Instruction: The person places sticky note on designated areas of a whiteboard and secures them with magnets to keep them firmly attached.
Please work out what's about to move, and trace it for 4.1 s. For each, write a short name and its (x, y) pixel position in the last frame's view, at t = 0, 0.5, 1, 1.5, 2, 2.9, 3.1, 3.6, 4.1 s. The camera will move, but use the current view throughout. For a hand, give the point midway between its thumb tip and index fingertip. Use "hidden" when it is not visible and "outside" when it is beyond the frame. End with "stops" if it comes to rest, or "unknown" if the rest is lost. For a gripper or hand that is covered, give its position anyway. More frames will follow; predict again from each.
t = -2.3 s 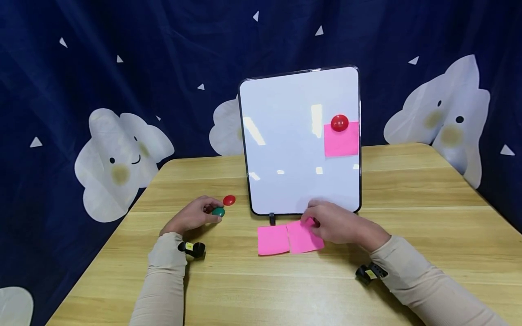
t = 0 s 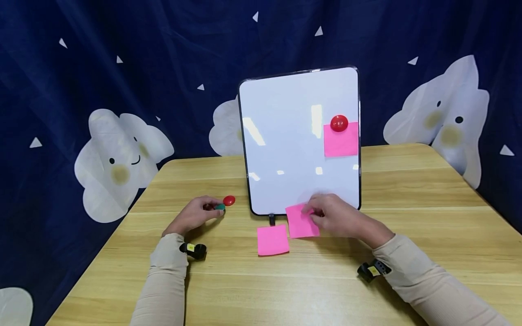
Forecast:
green round magnet: (219, 207) (220, 204) (221, 202) (223, 200) (225, 198) (228, 195) (229, 194) stops
pink sticky note: (303, 221) (301, 214) (301, 212) (304, 214) (304, 211) (303, 206) stops
left hand: (221, 209) (222, 205) (222, 205) (224, 203) (225, 202) (230, 198) (230, 198) (231, 197) (233, 195)
right hand: (306, 218) (304, 212) (303, 209) (304, 210) (304, 207) (305, 203) stops

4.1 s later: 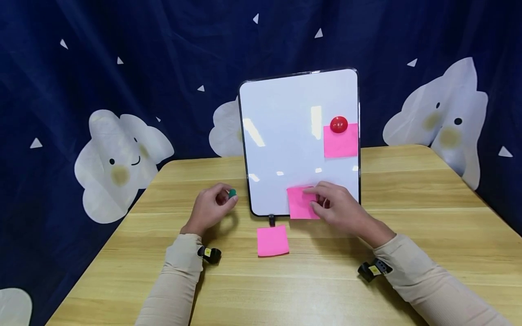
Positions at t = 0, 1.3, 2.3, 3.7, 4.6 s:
green round magnet: (232, 193) (250, 170) (270, 166) (293, 160) (299, 163)
pink sticky note: (303, 203) (303, 187) (304, 179) stops
left hand: (233, 196) (251, 174) (272, 168) (295, 161) (301, 164)
right hand: (306, 201) (307, 186) (309, 178) stops

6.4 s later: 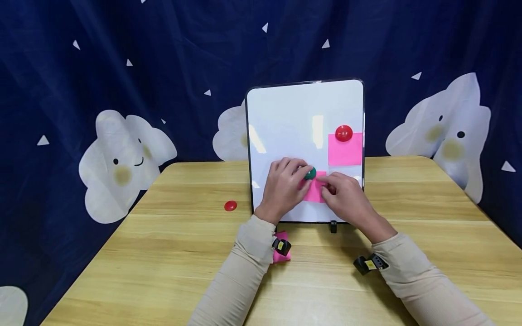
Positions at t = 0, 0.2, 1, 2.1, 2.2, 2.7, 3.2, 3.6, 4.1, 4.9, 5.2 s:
left hand: (311, 174) (311, 174) (311, 175) (310, 177) (307, 178) (298, 183) (286, 193) (273, 193) (259, 191) (237, 186) (230, 187)
right hand: (319, 185) (319, 185) (321, 186) (321, 187) (318, 187) (315, 190) (307, 197) (295, 210) (288, 221) (284, 234) (282, 237)

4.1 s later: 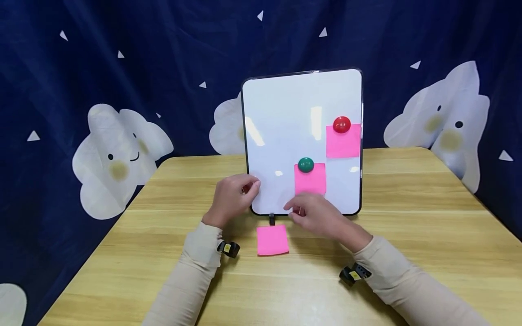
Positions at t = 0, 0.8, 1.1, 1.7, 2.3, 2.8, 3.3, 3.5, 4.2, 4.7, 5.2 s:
left hand: (256, 185) (235, 181) (228, 181) (225, 185) (229, 193) (231, 197) stops
right hand: (286, 215) (282, 227) (280, 231) (281, 234) (278, 240) (278, 248) (281, 248) (283, 248) (280, 246) (283, 247) (287, 239)

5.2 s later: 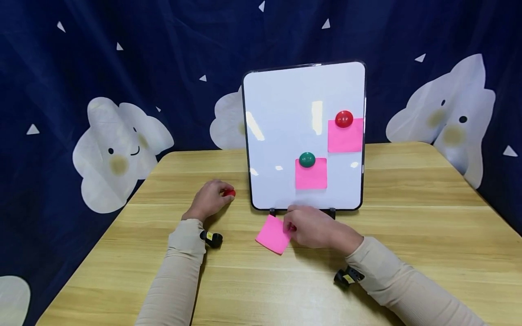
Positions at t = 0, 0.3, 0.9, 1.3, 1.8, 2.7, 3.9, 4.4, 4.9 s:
red round magnet: (230, 193) (230, 193) (230, 193) (230, 193) (228, 192) (228, 181) (228, 175) (229, 173) (232, 172)
pink sticky note: (275, 235) (280, 237) (286, 238) (286, 234) (287, 233) (285, 227) (282, 222) (282, 217) (281, 212)
left hand: (231, 195) (231, 195) (231, 195) (231, 195) (230, 192) (230, 179) (230, 175) (232, 173) (234, 172)
right hand: (288, 234) (289, 230) (288, 227) (287, 227) (288, 229) (287, 225) (282, 221) (283, 216) (281, 211)

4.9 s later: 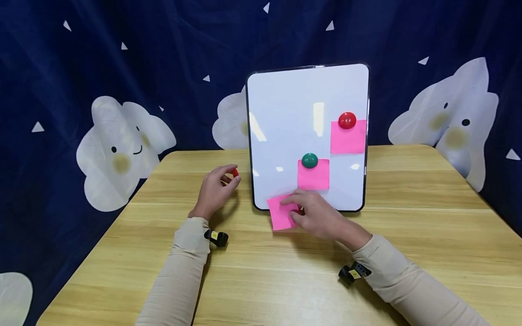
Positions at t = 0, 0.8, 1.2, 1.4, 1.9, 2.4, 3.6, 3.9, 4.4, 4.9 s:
red round magnet: (235, 172) (235, 170) (235, 168) (236, 167) (235, 165) (238, 162) (242, 161) (244, 155) (255, 138) (260, 137)
pink sticky note: (284, 213) (282, 197) (278, 184) (278, 180) (274, 168) (271, 156) (267, 152) stops
left hand: (237, 172) (238, 171) (237, 168) (238, 167) (238, 165) (240, 162) (244, 160) (246, 154) (257, 138) (261, 136)
right hand: (284, 212) (284, 199) (282, 187) (281, 181) (278, 167) (273, 156) (270, 156) stops

